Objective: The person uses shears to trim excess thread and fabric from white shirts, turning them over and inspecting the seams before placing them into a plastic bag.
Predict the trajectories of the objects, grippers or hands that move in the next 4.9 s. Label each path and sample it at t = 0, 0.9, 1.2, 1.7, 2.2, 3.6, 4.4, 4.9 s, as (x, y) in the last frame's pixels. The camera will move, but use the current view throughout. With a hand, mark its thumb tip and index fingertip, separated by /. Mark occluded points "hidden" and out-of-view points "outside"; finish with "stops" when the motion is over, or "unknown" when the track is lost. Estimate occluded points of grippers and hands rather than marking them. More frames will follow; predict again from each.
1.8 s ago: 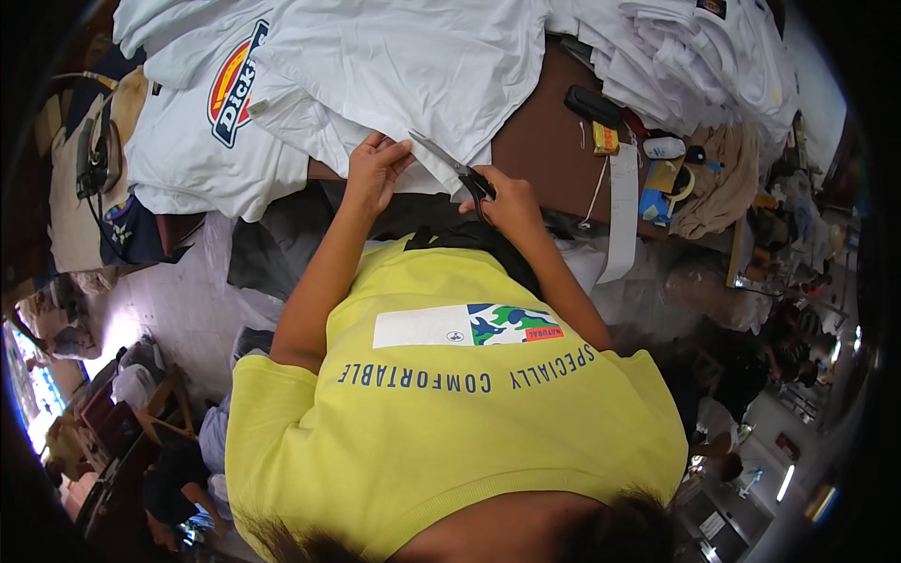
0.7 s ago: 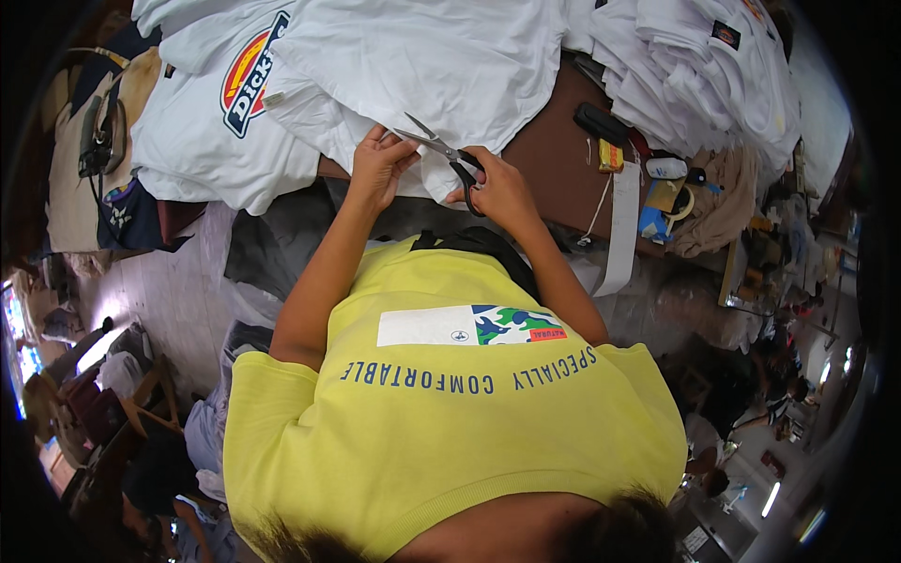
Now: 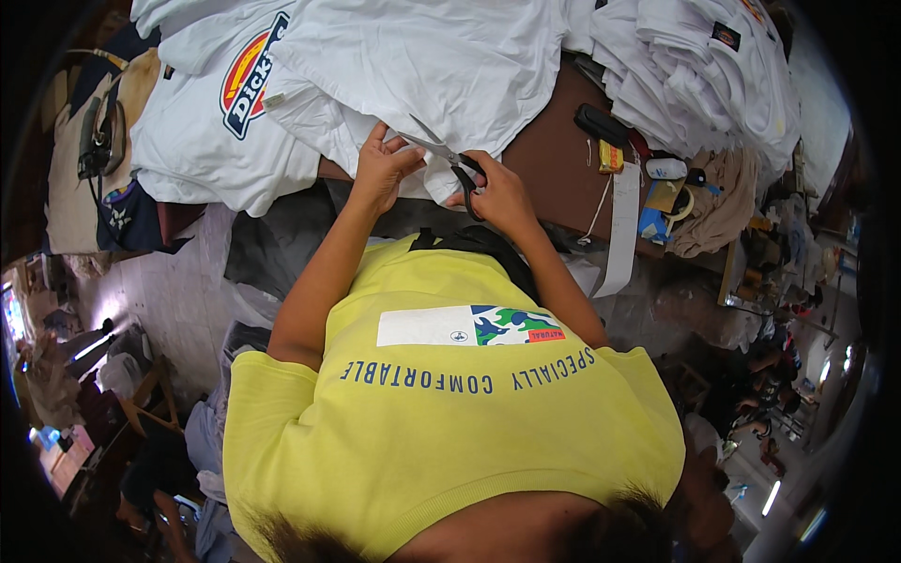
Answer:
black-handled shears: (453, 158) (455, 162) (442, 146) (444, 153) (440, 151) (431, 139) stops
left hand: (422, 150)/(407, 114) (409, 137)/(396, 111) (408, 137)/(395, 108) (399, 131)/(389, 108) (393, 124)/(382, 105) (402, 133)/(386, 102) (392, 122)/(380, 98) (392, 123)/(377, 96)
right hand: (448, 202)/(469, 160) (459, 195)/(469, 167) (437, 191)/(460, 149) (444, 189)/(462, 158) (435, 188)/(458, 156) (425, 182)/(448, 142) (431, 185)/(454, 145) (426, 180)/(445, 140)

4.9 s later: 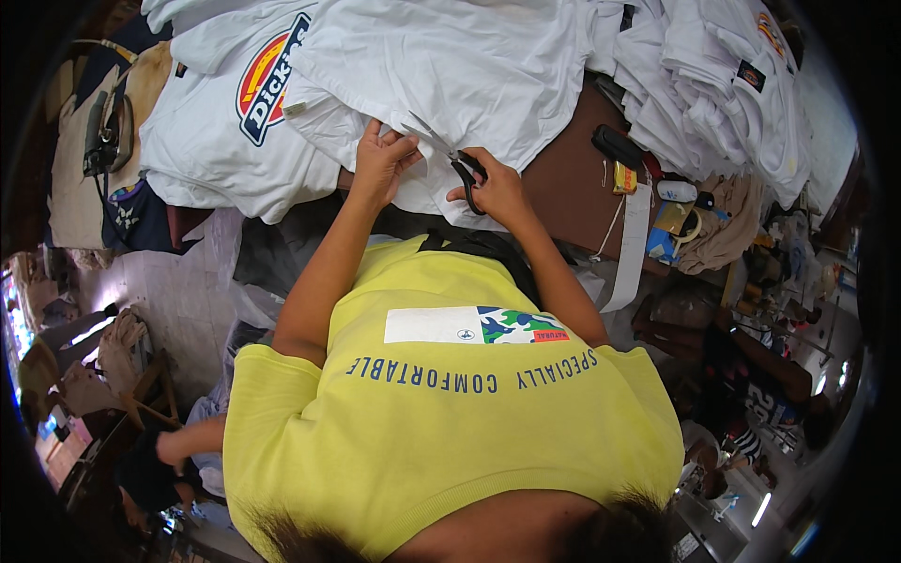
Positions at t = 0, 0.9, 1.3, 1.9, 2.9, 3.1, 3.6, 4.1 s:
black-handled shears: (453, 156) (456, 154) (443, 140) (436, 138) (441, 142) (429, 128) stops
left hand: (415, 138)/(399, 109) (411, 133)/(407, 116) (407, 134)/(402, 115) (399, 132)/(393, 114) (387, 120)/(382, 104) (389, 121)/(383, 105) (382, 117)/(376, 99) (374, 111)/(368, 95)
right hand: (447, 198)/(467, 157) (450, 192)/(469, 157) (440, 187)/(460, 145) (434, 184)/(454, 139) (439, 183)/(457, 145) (428, 175)/(447, 129) (430, 174)/(449, 137) (433, 170)/(448, 138)

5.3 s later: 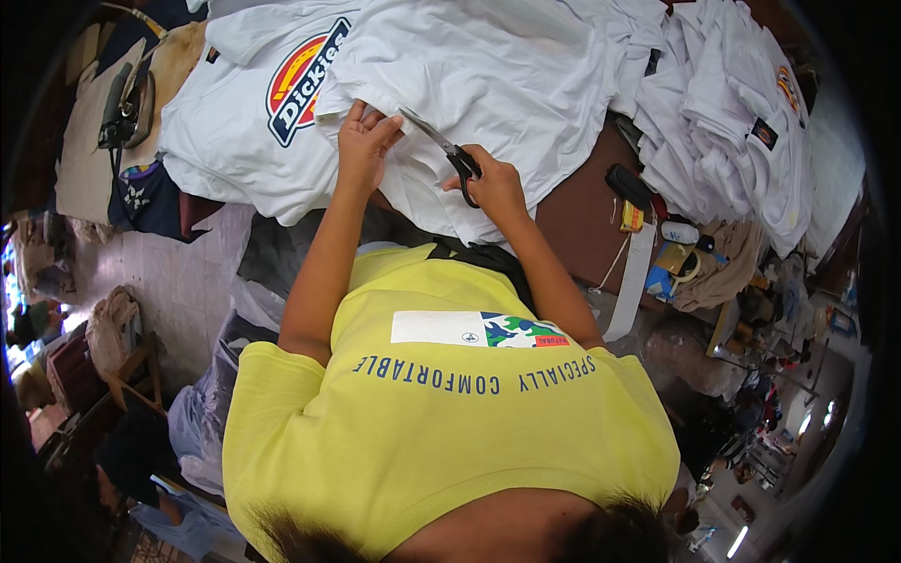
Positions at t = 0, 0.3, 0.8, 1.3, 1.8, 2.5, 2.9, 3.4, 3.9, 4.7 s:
black-handled shears: (450, 149) (437, 134) (439, 135) (440, 133) (442, 136) (434, 122) (445, 129) (444, 126) (465, 193) (695, 284)
white T-shirt: (479, 84) (479, 83) (482, 84) (481, 82) (481, 83) (482, 82) (486, 83) (489, 86) (488, 84) (521, 124)
left hand: (399, 119)/(380, 90) (403, 126)/(378, 90) (399, 121)/(362, 82) (398, 115)/(356, 77) (394, 112)/(353, 82) (404, 123)/(358, 85) (411, 128)/(368, 87) (420, 137)/(377, 91) (393, 120)/(390, 102) (340, 41)/(352, 15)
right hand: (449, 182)/(464, 155) (432, 179)/(455, 139) (432, 178)/(456, 137) (432, 175)/(455, 135) (433, 175)/(455, 137) (426, 169)/(452, 122) (435, 167)/(459, 131) (433, 168)/(459, 129) (469, 211)/(477, 188) (668, 277)/(686, 266)

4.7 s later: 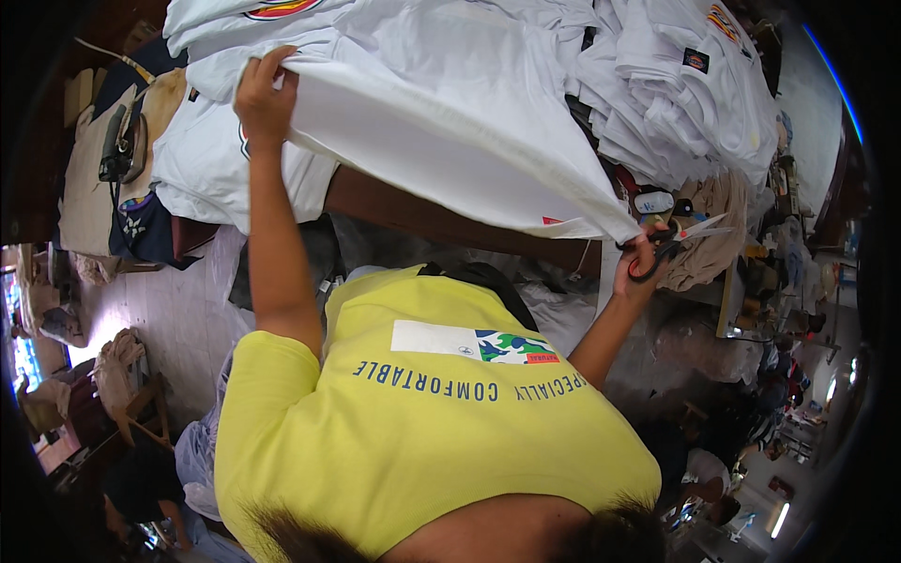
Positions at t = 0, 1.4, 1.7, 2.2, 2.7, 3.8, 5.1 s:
black-handled shears: (670, 239) (513, 200) (512, 199) (513, 198) (515, 198) (400, 210) (385, 204)
white T-shirt: (443, 106) (450, 128) (453, 129) (445, 127) (442, 124) (434, 118) (430, 117)
left hand: (287, 67)/(292, 43) (320, 138)/(300, 132) (307, 156)/(322, 146) (270, 144)/(260, 138) (325, 180)/(326, 176) (352, 206)/(349, 191) (343, 203)/(338, 187)
right hand: (639, 238)/(657, 223) (504, 225)/(516, 205) (505, 224)/(517, 206) (505, 223)/(519, 204) (506, 222)/(521, 204) (409, 239)/(411, 202) (396, 238)/(399, 201)

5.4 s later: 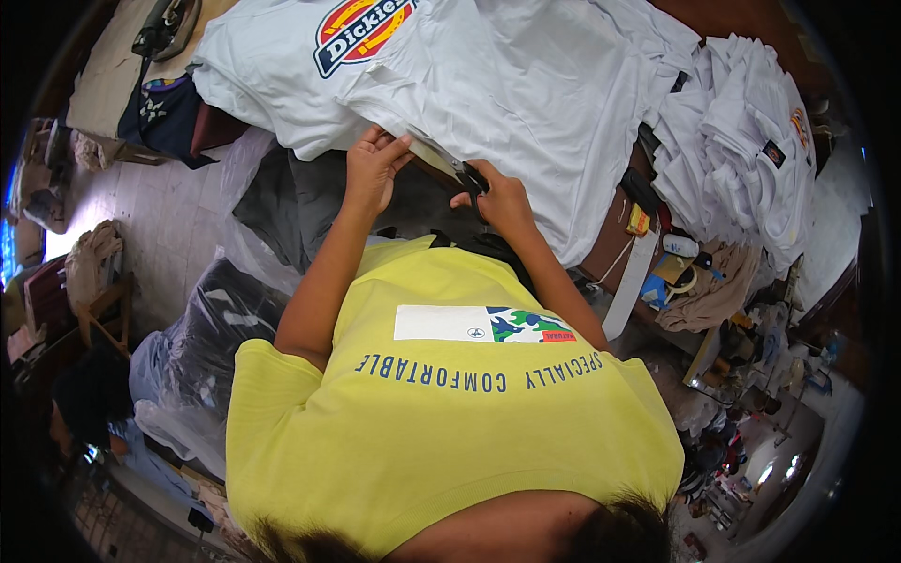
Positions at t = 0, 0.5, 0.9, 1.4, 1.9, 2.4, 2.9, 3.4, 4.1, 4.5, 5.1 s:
black-handled shears: (456, 165) (448, 158) (439, 149) (441, 152) (429, 140) (417, 130) (416, 131) (415, 129) (408, 121) (395, 109) (593, 181)
white T-shirt: (531, 94) (530, 94) (527, 92) (524, 91) (521, 89) (520, 86) (519, 85) (517, 81) (517, 79) (514, 77) (514, 109)
left hand: (407, 138)/(401, 119) (406, 142)/(390, 111) (395, 136)/(381, 104) (389, 125)/(370, 96) (387, 128)/(362, 94) (379, 124)/(352, 94) (370, 119)/(347, 94) (370, 114)/(351, 89) (368, 114)/(352, 91) (369, 114)/(353, 88) (415, 143)/(420, 149)
right hand: (457, 197)/(471, 166) (457, 193)/(464, 167) (435, 192)/(454, 152) (443, 186)/(457, 158) (436, 176)/(447, 147) (418, 171)/(435, 135) (423, 166)/(433, 132) (418, 160)/(430, 133) (406, 155)/(423, 123) (392, 150)/(413, 108) (576, 170)/(591, 160)

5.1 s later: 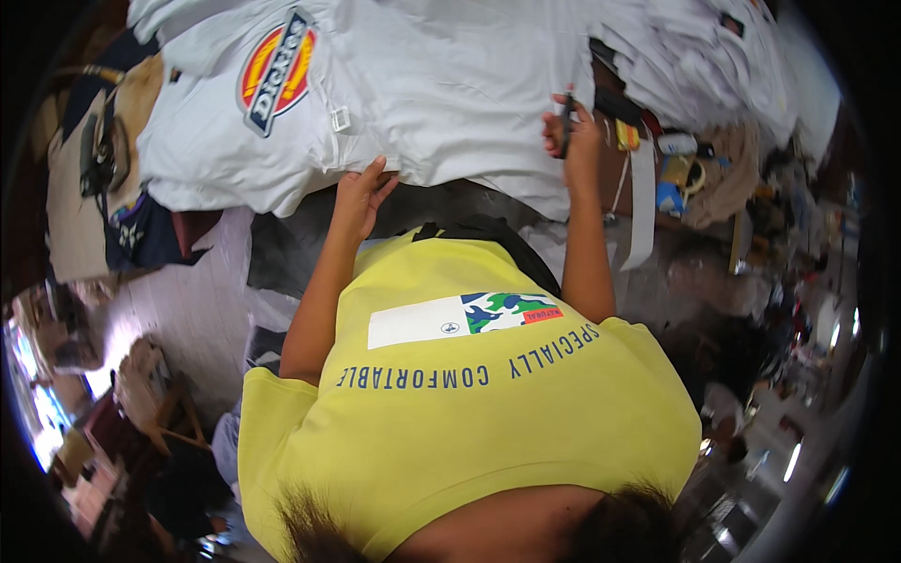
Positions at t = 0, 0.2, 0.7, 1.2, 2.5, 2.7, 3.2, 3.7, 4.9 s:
black-handled shears: (566, 120) (642, 177) (621, 196) (559, 158) (723, 99) (615, 62) (491, 58) hidden (563, 158)
white T-shirt: (458, 82) (472, 91) (457, 68) (459, 62) (523, 50) (493, 67) (471, 72) (495, 55) (492, 52)
left hand: (379, 156)/(387, 158) (400, 137)/(390, 150) (375, 86)/(390, 85) (467, 140)/(462, 131) (305, 150)/(309, 147) (302, 173)/(291, 160) (326, 169)/(320, 152) (549, 184)/(545, 175) (519, 153)/(512, 158)
right hand: (544, 116)/(555, 99) (627, 167)/(633, 161) (600, 195)/(610, 188) (538, 166)/(554, 143) (707, 79)/(721, 82) (602, 70)/(621, 61) (508, 77)/(505, 59) outside (544, 178)/(556, 157)

